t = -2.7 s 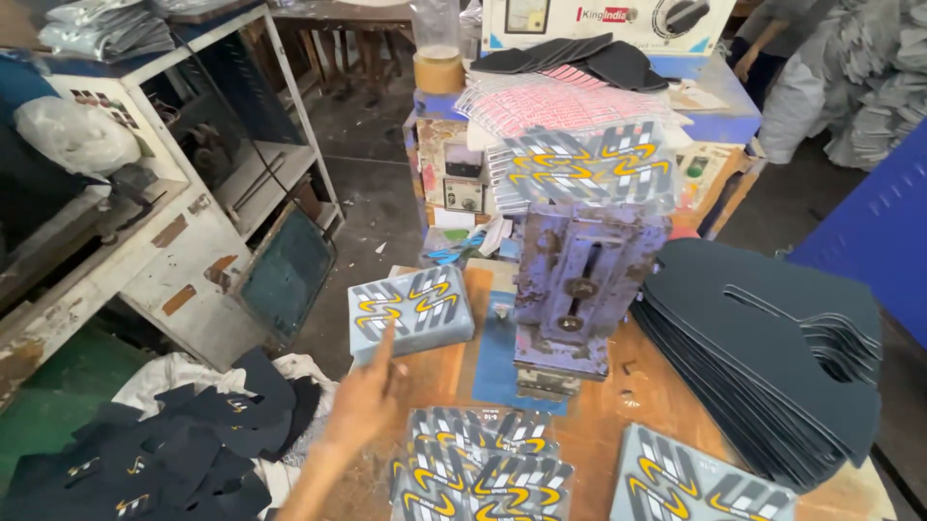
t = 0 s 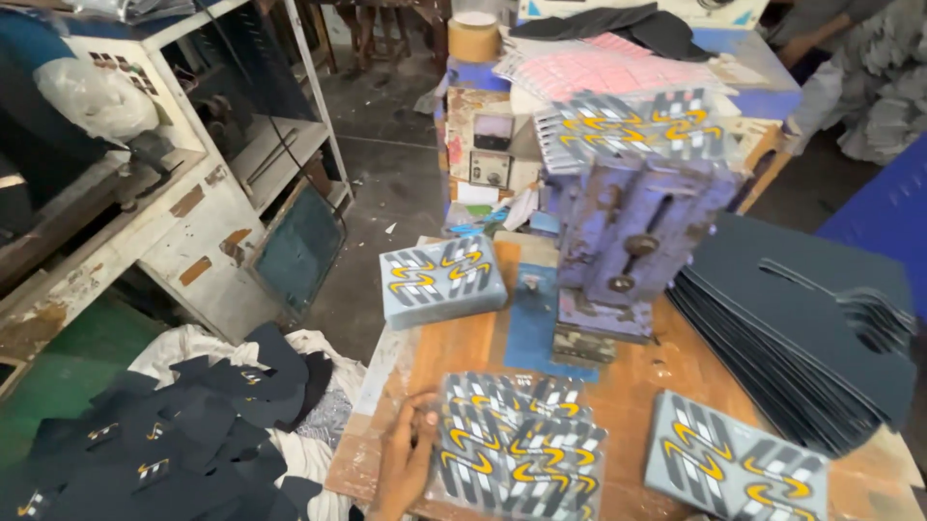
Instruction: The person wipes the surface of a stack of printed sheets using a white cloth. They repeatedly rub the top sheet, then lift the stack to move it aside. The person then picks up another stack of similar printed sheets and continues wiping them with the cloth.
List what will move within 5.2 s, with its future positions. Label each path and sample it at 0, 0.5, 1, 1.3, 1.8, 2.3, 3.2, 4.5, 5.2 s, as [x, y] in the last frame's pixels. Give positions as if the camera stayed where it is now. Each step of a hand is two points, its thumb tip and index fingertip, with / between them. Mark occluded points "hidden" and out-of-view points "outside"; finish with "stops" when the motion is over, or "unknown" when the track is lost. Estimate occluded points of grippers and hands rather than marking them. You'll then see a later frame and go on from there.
white cloth: hidden hidden hidden outside outside outside outside outside [775, 444]
left hand: [433, 415]/[434, 398] [418, 426]/[418, 407] [406, 444]/[403, 425] [403, 446]/[399, 426] [433, 438]/[431, 417] [687, 449]/[689, 399] [726, 435]/[736, 405] [740, 420]/[750, 411] [703, 440]/[703, 386]

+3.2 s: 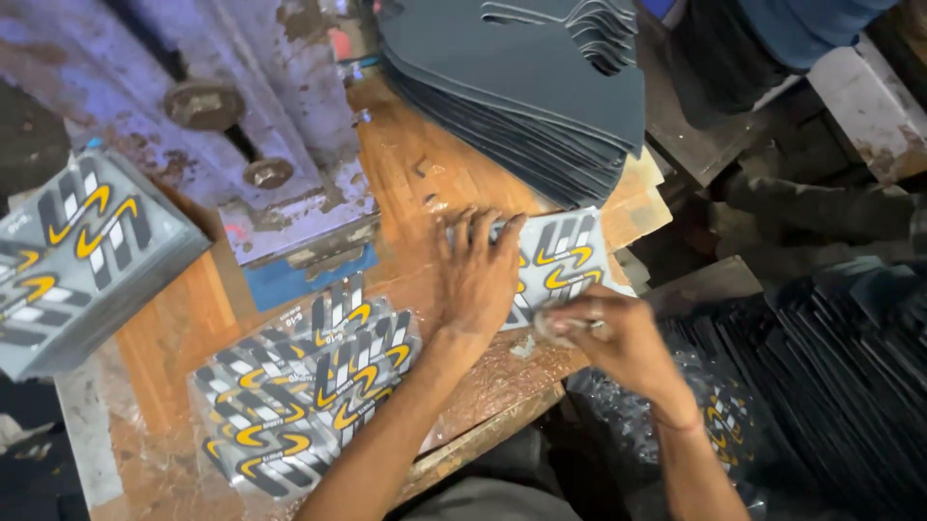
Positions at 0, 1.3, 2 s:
white cloth: [552, 326] [604, 327] [557, 242]
left hand: [519, 249]/[518, 215] [524, 232]/[529, 219] [494, 279]/[475, 224]
right hand: [564, 323]/[557, 308] [608, 326]/[606, 312] [567, 248]/[567, 230]

